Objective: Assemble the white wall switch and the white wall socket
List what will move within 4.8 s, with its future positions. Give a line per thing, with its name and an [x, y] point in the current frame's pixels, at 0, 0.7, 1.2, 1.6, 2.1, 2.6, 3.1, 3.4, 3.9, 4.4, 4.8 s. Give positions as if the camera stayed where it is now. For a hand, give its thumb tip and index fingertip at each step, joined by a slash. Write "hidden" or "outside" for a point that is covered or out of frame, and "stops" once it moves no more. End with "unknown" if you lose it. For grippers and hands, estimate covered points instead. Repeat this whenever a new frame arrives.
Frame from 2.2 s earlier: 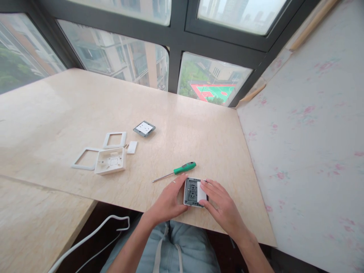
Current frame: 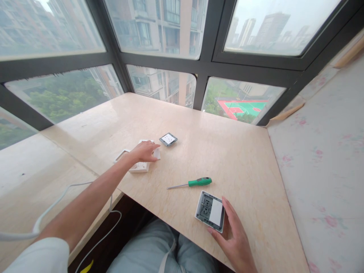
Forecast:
wall switch body in white box: [210, 211] [211, 211] [210, 210] [215, 212] [215, 213] [217, 213] [218, 214] [218, 214] [215, 217] stops
small white rocker button: [156, 153] [164, 164] [199, 198] [208, 204] [209, 204] [210, 200] [212, 204] [214, 206] [210, 211] stops
left hand: [156, 158]/[161, 150] [161, 169]/[167, 162] [198, 206]/[199, 195] [207, 210]/[209, 205] [207, 209]/[210, 207] [207, 205]/[211, 206] [211, 210]/[213, 210] [211, 209]/[214, 212] [213, 214]/[206, 196] [214, 216]/[207, 193] [214, 217]/[207, 195]
right hand: [213, 223]/[223, 201] [213, 223]/[223, 200] [214, 224]/[225, 200] [215, 226]/[229, 204] [214, 227]/[229, 205] [215, 228]/[231, 206] [215, 228]/[233, 206] [216, 229]/[233, 207] [217, 235]/[230, 215] stops

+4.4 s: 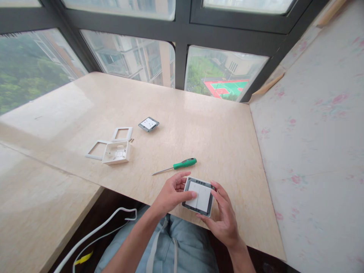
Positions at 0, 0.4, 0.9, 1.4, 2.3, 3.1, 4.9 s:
left hand: [197, 194]/[191, 174] [197, 195]/[191, 175] [193, 183]/[190, 177] [191, 182]/[189, 178] [195, 214]/[187, 174] [193, 211]/[189, 176] [197, 213]/[194, 184]
right hand: [200, 211]/[211, 192] [200, 210]/[210, 190] [199, 209]/[209, 188] [196, 209]/[204, 186] [197, 207]/[206, 185] [201, 202]/[208, 179] [124, 138]/[123, 139]

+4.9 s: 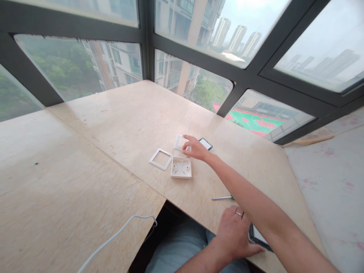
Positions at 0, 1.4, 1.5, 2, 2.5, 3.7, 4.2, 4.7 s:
wall switch body in white box: [260, 236] [261, 227] [261, 227] [264, 228] [266, 229] hidden hidden [262, 230]
white cover frame with wide border: [182, 144] [267, 226] [265, 226] [266, 227] [264, 227] [187, 145] [180, 148] [181, 148]
left hand: [269, 255]/[258, 219] [259, 245]/[252, 205] [258, 245]/[250, 203] [265, 246]/[254, 206] [266, 247]/[253, 207] unknown
right hand: [184, 152]/[183, 152] [274, 243]/[274, 240] [269, 243]/[266, 234] [269, 245]/[264, 216] [266, 247]/[267, 212] [186, 152]/[187, 136] [181, 156]/[179, 142] [217, 169]/[212, 162]

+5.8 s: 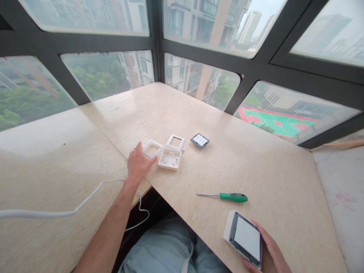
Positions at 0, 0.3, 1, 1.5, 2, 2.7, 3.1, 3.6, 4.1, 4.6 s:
wall switch body in white box: [245, 237] [243, 236] [245, 234] [249, 234] [249, 233] [245, 231] [244, 231] [288, 254] outside outside
small white rocker button: [242, 234] [241, 231] [243, 229] [244, 227] [245, 228] [241, 227] [240, 226] [283, 248] outside outside
white cover frame with thin border: [151, 150] [154, 146] [254, 229] [249, 232] [247, 232] [244, 230] [244, 230] [289, 254] outside outside
left hand: [155, 155]/[141, 142] [159, 158]/[142, 140] [234, 237]/[253, 209] [235, 239]/[255, 215] [238, 244]/[250, 212] [227, 239]/[243, 205] [227, 237]/[237, 201] [274, 265]/[271, 215] outside/[330, 249] outside/[334, 246]
right hand: [248, 251]/[255, 223] [246, 250]/[255, 223] [239, 250]/[258, 221] [249, 257]/[267, 223] [248, 252]/[262, 222] [243, 255]/[262, 222] [243, 250]/[262, 222] outside/[292, 270] outside outside

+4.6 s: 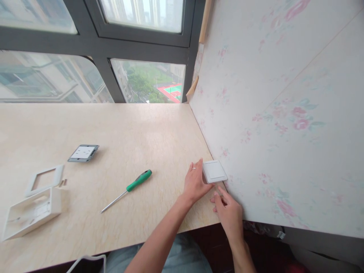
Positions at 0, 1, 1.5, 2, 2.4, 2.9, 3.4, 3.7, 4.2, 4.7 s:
open white mounting box: [32, 213] [32, 213] [32, 213] [32, 219] [41, 211] [160, 192] [163, 197] stops
green-handled screwdriver: [129, 189] [129, 189] [129, 189] [129, 189] [129, 189] [129, 189] [129, 189] [131, 189] [123, 187] [112, 186]
left hand: [214, 185]/[203, 159] [147, 205]/[153, 195] [126, 212]/[131, 211] [125, 215]/[129, 214] [122, 210]/[126, 212] [123, 207]/[128, 201] [127, 206]/[132, 199] [130, 195]/[131, 187] [122, 188]/[123, 185] [112, 188]/[114, 183]
right hand: [215, 191]/[215, 186] [204, 193]/[205, 190] [37, 220]/[40, 196] [50, 227]/[25, 199] [68, 219]/[31, 188] [168, 203]/[165, 174] [170, 208]/[171, 178] [171, 206]/[171, 179] [169, 204]/[170, 179] [170, 203]/[170, 180]

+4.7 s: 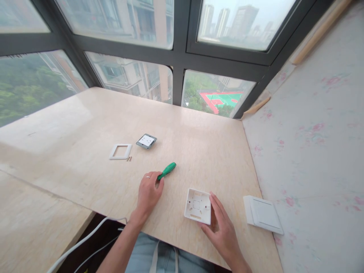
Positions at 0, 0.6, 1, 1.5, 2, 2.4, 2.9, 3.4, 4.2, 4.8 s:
grey and white socket module: [146, 141] [146, 141] [146, 141] [146, 141] [148, 140] [165, 155] [200, 205] stops
left hand: [161, 178]/[162, 174] [160, 182]/[163, 175] [159, 183]/[164, 176] [153, 162]/[152, 158] [151, 147]/[139, 135] [164, 169]/[156, 144] [192, 222]/[198, 188] [193, 219]/[198, 186] [193, 222]/[196, 187] [194, 221]/[197, 189]

